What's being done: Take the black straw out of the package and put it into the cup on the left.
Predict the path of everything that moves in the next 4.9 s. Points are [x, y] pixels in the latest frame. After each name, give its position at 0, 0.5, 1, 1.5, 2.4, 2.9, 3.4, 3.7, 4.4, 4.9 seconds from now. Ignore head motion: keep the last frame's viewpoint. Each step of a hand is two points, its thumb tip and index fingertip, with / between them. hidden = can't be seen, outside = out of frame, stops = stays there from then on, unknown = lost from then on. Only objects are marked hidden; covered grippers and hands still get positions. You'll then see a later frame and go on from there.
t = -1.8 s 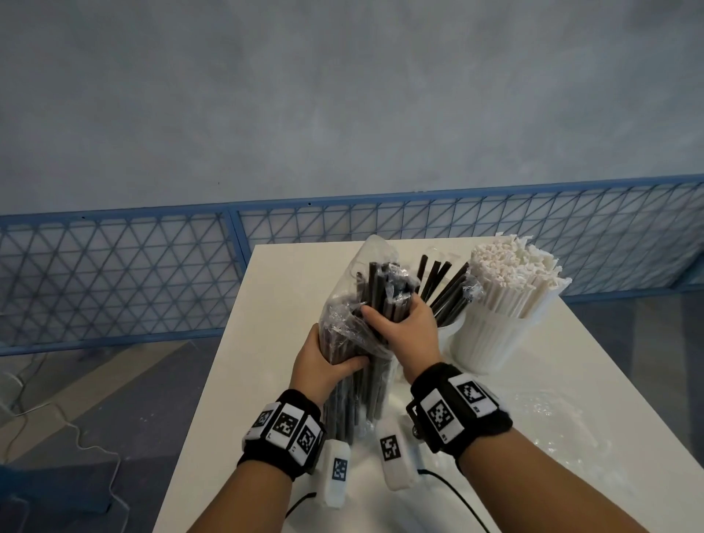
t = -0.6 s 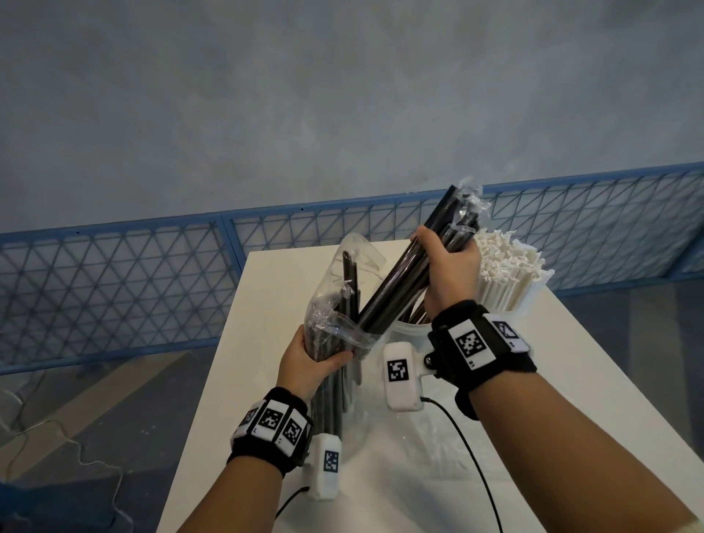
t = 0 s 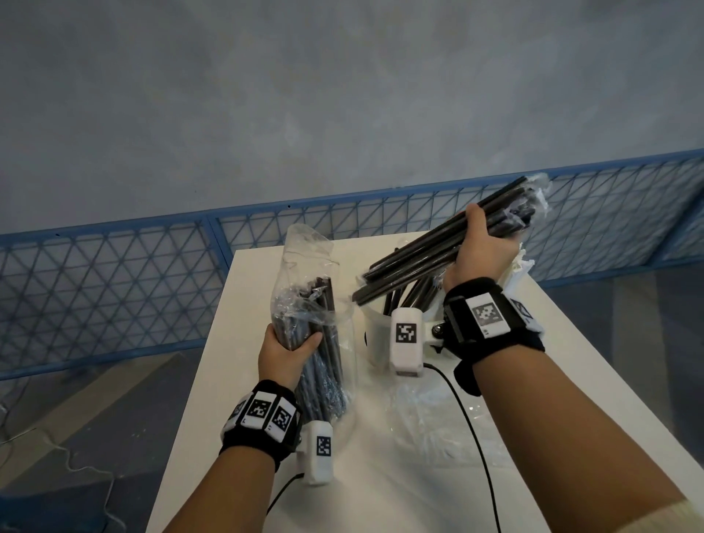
bundle of wrapped black straws: [449, 242] [417, 267] [403, 291] [403, 291] [403, 291] hidden hidden hidden hidden hidden
bundle of wrapped black straws: hidden hidden hidden [336, 345] [345, 333] [372, 293] [403, 275] [445, 250] [404, 278] [404, 274]
left hand: [319, 332]/[295, 320] [322, 338]/[297, 321] [326, 341]/[300, 321] [334, 353]/[314, 327] [330, 346]/[311, 323] [331, 346]/[314, 327] [322, 341]/[305, 329] [313, 337]/[291, 326] [317, 335]/[297, 323] [323, 337]/[304, 323]
right hand: [462, 206]/[479, 208] [410, 235]/[444, 217] [404, 241]/[397, 229] [326, 317]/[336, 298] [326, 316]/[330, 291] [362, 265]/[369, 255] [420, 232]/[436, 222] [464, 207]/[486, 198] [388, 254]/[413, 249] [377, 292]/[421, 252]

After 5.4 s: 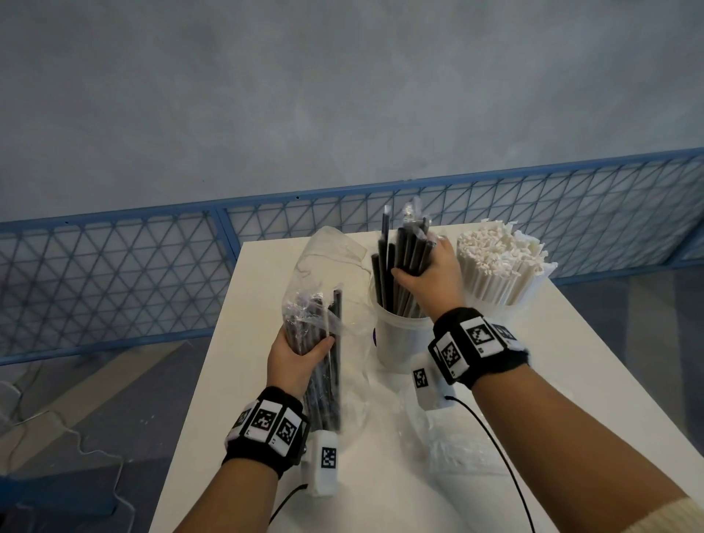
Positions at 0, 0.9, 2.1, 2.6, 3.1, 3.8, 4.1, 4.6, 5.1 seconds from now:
clear plastic straw package: [321, 330] [330, 343] [348, 356] [344, 371] [341, 342] [316, 337] [323, 329] [318, 328] [318, 327]
bundle of wrapped black straws: [407, 273] [418, 286] hidden hidden hidden hidden hidden hidden hidden
bundle of wrapped black straws: [316, 365] [322, 371] [341, 377] [362, 327] [382, 297] [433, 234] [404, 265] [393, 274] hidden
left hand: [333, 337]/[312, 322] [337, 348]/[322, 330] [359, 377]/[358, 356] [357, 375]/[353, 364] [351, 371]/[345, 353] [306, 338]/[314, 346] stops
right hand: [394, 266]/[412, 236] [344, 312]/[345, 304] [330, 320]/[333, 314] [367, 274]/[350, 265] [370, 271]/[369, 267] [404, 213]/[424, 204] [376, 261]/[394, 244] [378, 244]/[423, 198] [385, 272]/[378, 262]

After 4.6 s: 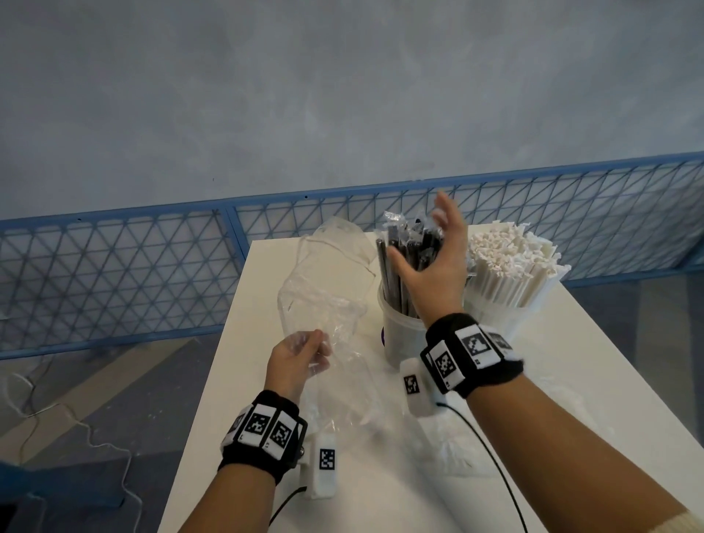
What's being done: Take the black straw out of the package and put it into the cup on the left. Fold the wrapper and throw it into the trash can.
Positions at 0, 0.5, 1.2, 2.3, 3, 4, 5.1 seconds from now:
clear plastic straw package: [328, 327] [328, 326] [275, 299] [474, 395] [499, 434] [476, 427] [441, 431]
left hand: [319, 332]/[327, 338] [320, 335]/[328, 342] [268, 317]/[303, 321] [381, 343]/[379, 366] [443, 415]/[460, 400] [501, 488]/[480, 406] [471, 301]/[427, 268]
right hand: [391, 245]/[437, 198] [396, 272]/[389, 262] [360, 352]/[376, 322] [551, 372]/[551, 379] [512, 447]/[512, 407] [495, 478]/[505, 422] [497, 356]/[503, 321]

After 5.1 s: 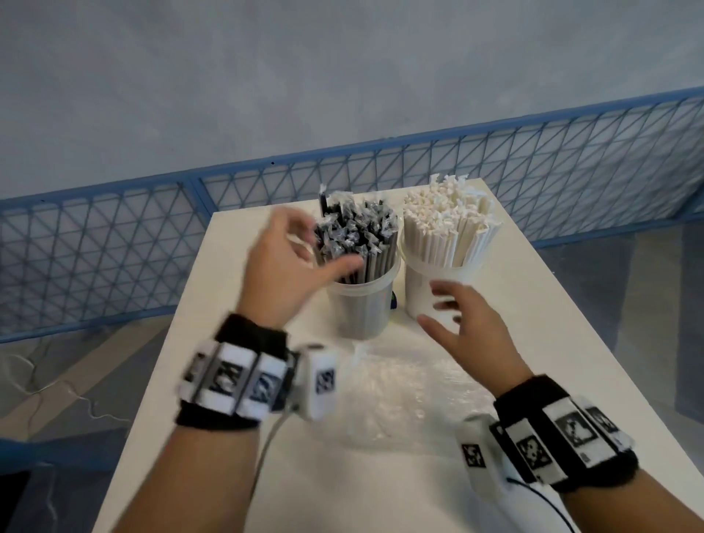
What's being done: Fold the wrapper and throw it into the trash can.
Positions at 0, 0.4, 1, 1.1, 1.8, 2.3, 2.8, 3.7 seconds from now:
clear plastic straw package: [396, 398] [396, 398] [396, 398] [396, 398] [396, 398] [396, 398] [396, 398] [312, 378]
large bunch of wrapped black straws: [357, 245] [357, 245] [346, 219] [343, 207] [345, 233] [343, 224] [351, 236] [351, 236]
left hand: [366, 262]/[323, 228] [326, 284]/[296, 219] [352, 241]/[333, 191] [347, 226]/[326, 172] [352, 235]/[312, 170] [357, 249]/[327, 187] [391, 320]/[387, 298] [263, 384]/[243, 361]
right hand: [416, 318]/[429, 281] [344, 284]/[386, 223] [349, 211]/[368, 175] [344, 194]/[365, 153] [342, 235]/[364, 180] [341, 217]/[357, 172] [399, 326]/[396, 308] [353, 355]/[357, 355]

